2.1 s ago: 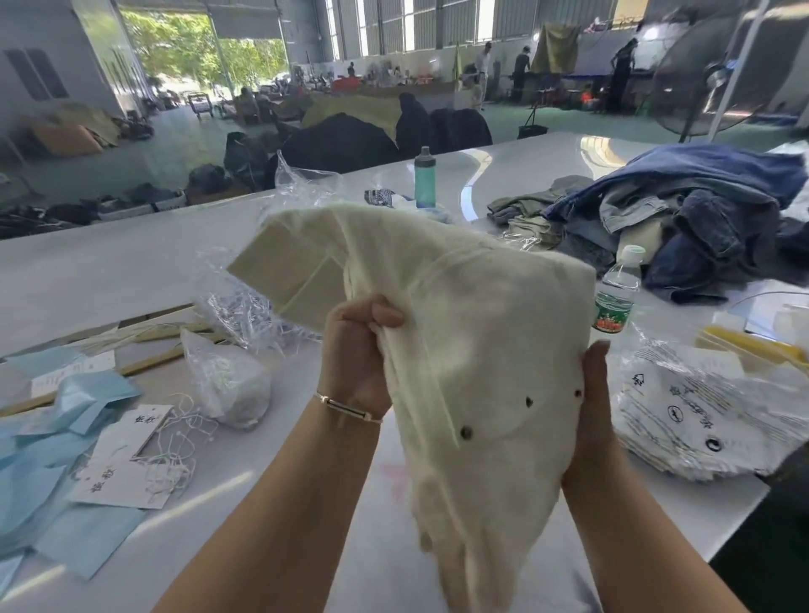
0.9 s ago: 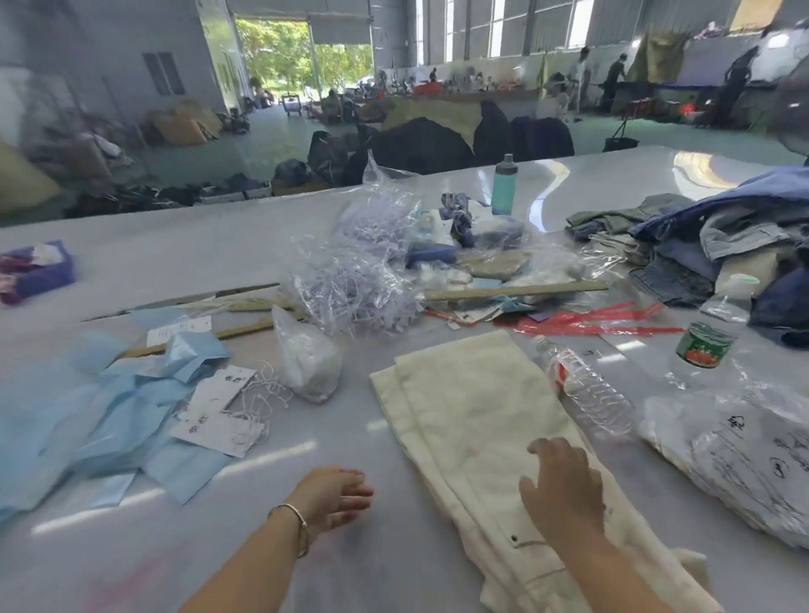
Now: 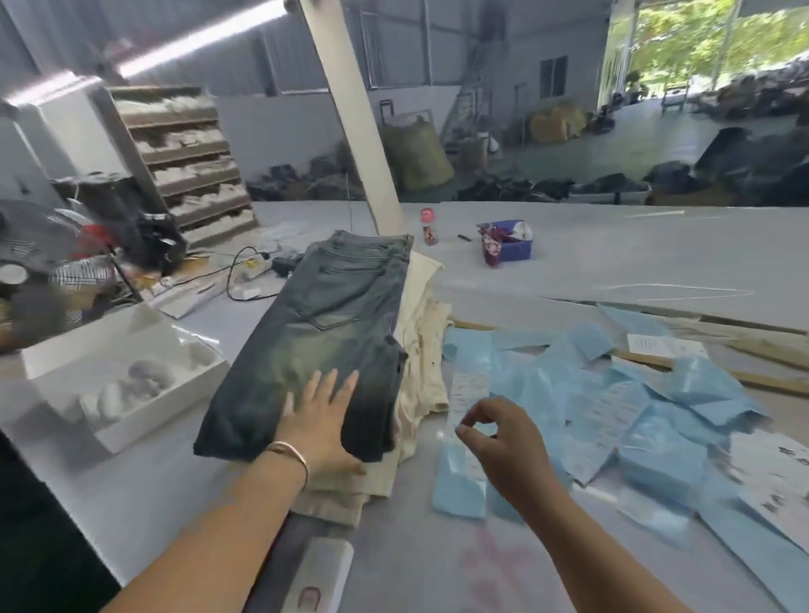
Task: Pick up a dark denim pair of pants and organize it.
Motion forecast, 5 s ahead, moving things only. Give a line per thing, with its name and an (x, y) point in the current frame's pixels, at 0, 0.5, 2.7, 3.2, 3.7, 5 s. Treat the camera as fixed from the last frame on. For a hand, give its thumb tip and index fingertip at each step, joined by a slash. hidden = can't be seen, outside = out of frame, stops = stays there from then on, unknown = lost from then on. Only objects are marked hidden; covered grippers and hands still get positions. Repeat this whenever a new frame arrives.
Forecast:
dark denim pants: (322, 341) (321, 346) hidden hidden hidden outside
left hand: (364, 448)/(350, 361) (326, 457)/(325, 397) unknown
right hand: (456, 428)/(462, 431) (361, 448)/(373, 457) unknown

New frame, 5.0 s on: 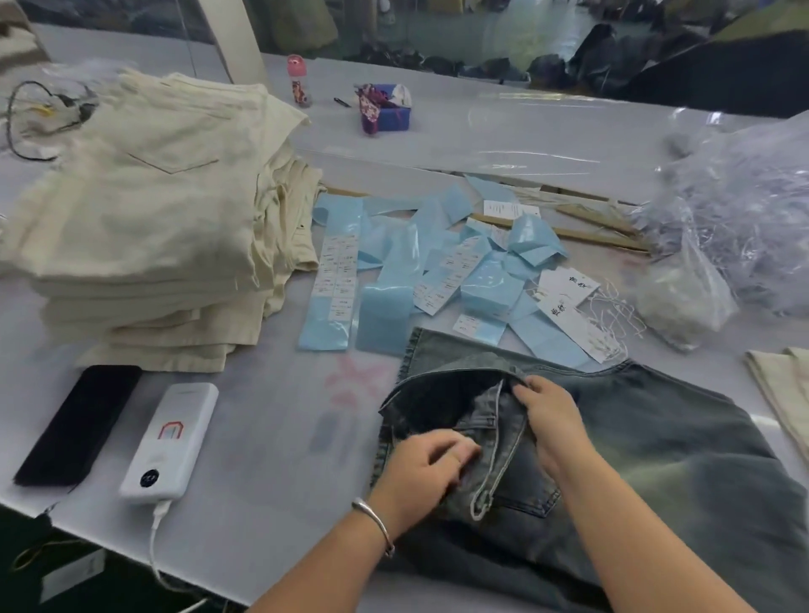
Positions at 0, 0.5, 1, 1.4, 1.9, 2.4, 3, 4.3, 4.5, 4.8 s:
dark denim pants: (588, 474) (595, 481) (589, 479) (590, 482) (595, 485) (594, 485) (589, 489) (579, 451) stops
left hand: (470, 444)/(477, 453) (481, 382)/(473, 370) (439, 415)/(455, 407) (483, 473)/(490, 439) (455, 451)/(468, 447) (474, 441)/(470, 411) (424, 380)/(435, 418) (471, 329)/(465, 337) (476, 319)/(460, 299) (485, 321)/(471, 314)
right hand: (510, 386)/(503, 391) (491, 356)/(483, 392) (524, 339)/(541, 375) (519, 389)/(530, 417) (444, 475)/(464, 450) (487, 427)/(476, 439) (577, 377)/(562, 380) (474, 327)/(500, 332) (479, 324)/(492, 330) (488, 325)/(496, 313)

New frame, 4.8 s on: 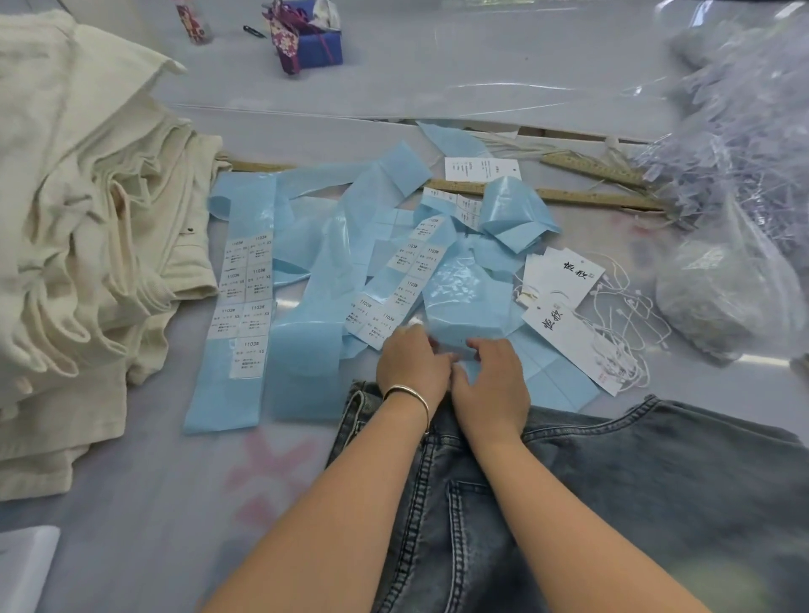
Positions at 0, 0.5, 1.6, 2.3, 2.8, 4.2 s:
white hang tag: (576, 345) (576, 345) (576, 345) (576, 345) (576, 345) (602, 262)
small white sticker label: hidden (471, 342) (471, 347) (464, 365) (507, 396) (466, 277)
light blue sticker backing strip: (466, 301) (468, 302) (477, 297) (481, 292) (463, 296) (463, 296)
left hand: (453, 349)/(434, 340) (463, 369)/(436, 341) (476, 360)/(458, 351) (461, 333)/(463, 334) (523, 340)/(512, 338) (480, 327)/(445, 270)
right hand: (458, 359)/(467, 337) (489, 378)/(481, 343) (494, 375)/(485, 344) (482, 354)/(492, 321) (591, 380)/(577, 332) (630, 268)/(619, 261)

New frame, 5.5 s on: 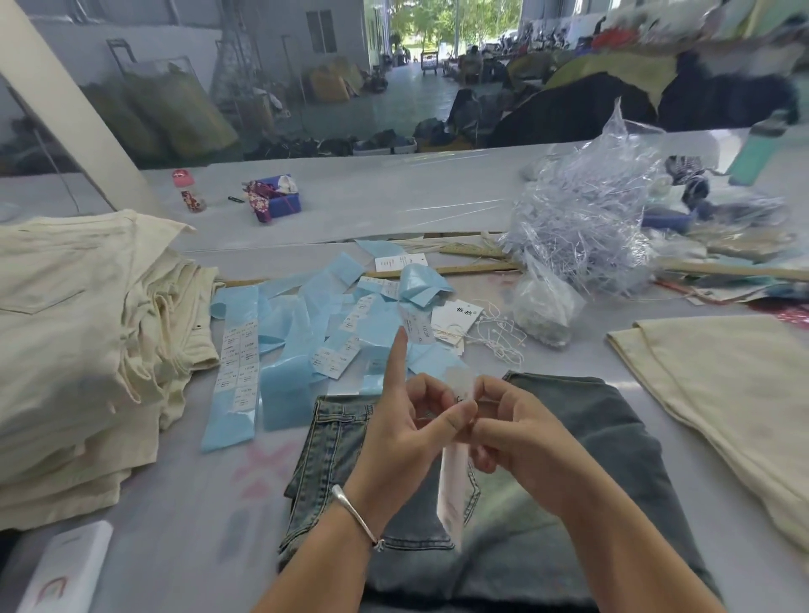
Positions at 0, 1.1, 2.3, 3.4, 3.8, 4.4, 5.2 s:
white hang tag: (454, 474) (463, 453) (424, 381) (438, 409) (500, 455) (493, 468) (503, 435)
white hang tag: (454, 474) (463, 465) (482, 343) (475, 348) stops
small white sticker label: (416, 324) (423, 316) (347, 295) (386, 312) (441, 367) (474, 451) (489, 427)
left hand: (473, 404)/(401, 317) (472, 388)/(411, 311) (399, 357)/(336, 293) (438, 380)/(379, 310) (449, 407)/(428, 365) (486, 458)/(466, 428) (530, 450)/(483, 392)
right hand: (457, 437)/(456, 416) (456, 401)/(471, 392) (499, 328)/(516, 299) (436, 418)/(438, 355) (498, 455)/(490, 403) (495, 507)/(478, 404) (500, 478)/(488, 384)

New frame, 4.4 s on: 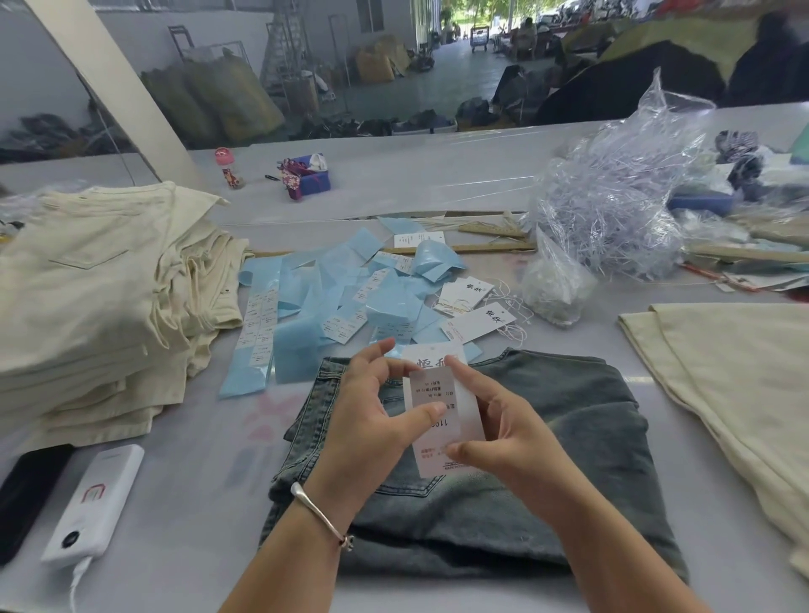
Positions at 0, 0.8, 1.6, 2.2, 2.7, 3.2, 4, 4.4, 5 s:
white hang tag: (442, 411) (449, 382) (480, 403) (452, 404) (457, 369) (459, 373) (446, 395) (440, 423) (453, 452)
small white sticker label: (434, 399) (446, 377) (475, 402) (450, 402) (454, 369) (456, 373) (445, 401) (440, 434) hidden
white tag string: hidden hidden hidden hidden hidden (515, 330) (458, 347) (447, 360) (445, 403)
left hand: (441, 404)/(424, 376) (478, 397)/(439, 343) (474, 411)/(438, 343) (456, 365)/(466, 372) (465, 338)/(467, 346) (466, 343)/(469, 347) (454, 342)/(461, 342) (438, 356)/(457, 365) (428, 390)/(432, 399)
right hand: (450, 451)/(447, 360) (455, 424)/(452, 340) (482, 362)/(497, 320) (461, 362)/(455, 345) (539, 339)/(524, 335) (515, 332)/(517, 335) (462, 346)/(459, 349) (451, 359)/(453, 366) (481, 371)/(475, 347)

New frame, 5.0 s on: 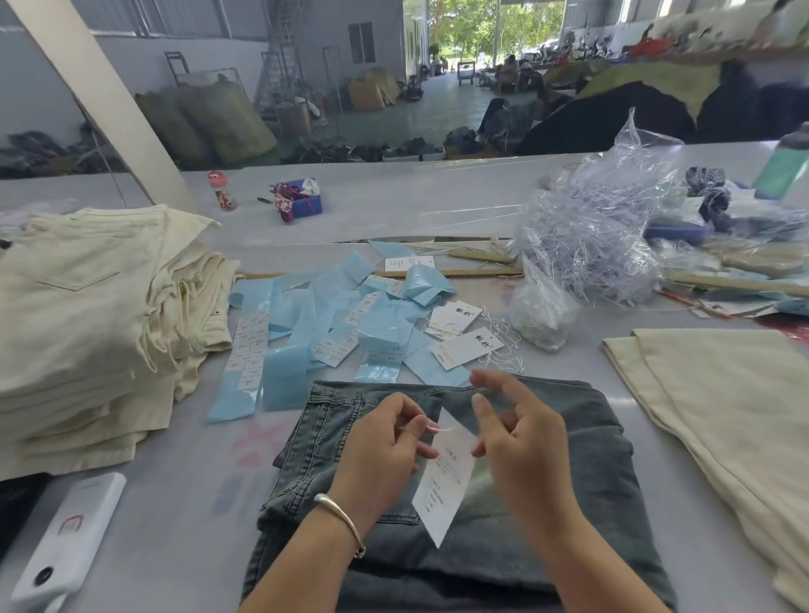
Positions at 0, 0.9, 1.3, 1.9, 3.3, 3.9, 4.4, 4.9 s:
dark denim pants: (461, 499) (477, 484) (459, 480) (445, 472) (413, 455) stops
white hang tag: (445, 478) (468, 339) (383, 403) (367, 403) (377, 436) (386, 437) (389, 438) (333, 443)
white tag string: (437, 428) (410, 338) (328, 432) (279, 459) (300, 460) (305, 472) (309, 475) (309, 450)
left hand: (421, 416)/(424, 425) (290, 477)/(274, 479) (267, 512)/(272, 474) (276, 468)/(269, 473) (285, 442)/(284, 444) (283, 435)/(288, 445) (292, 438)/(296, 442) (298, 438)/(303, 446)
right hand: (473, 398)/(466, 374) (363, 348)/(364, 348) (293, 474)/(295, 476) (286, 472)/(278, 470) (354, 416)/(343, 406) (324, 457)/(325, 458) (333, 463)/(329, 454) (333, 442)/(330, 442)

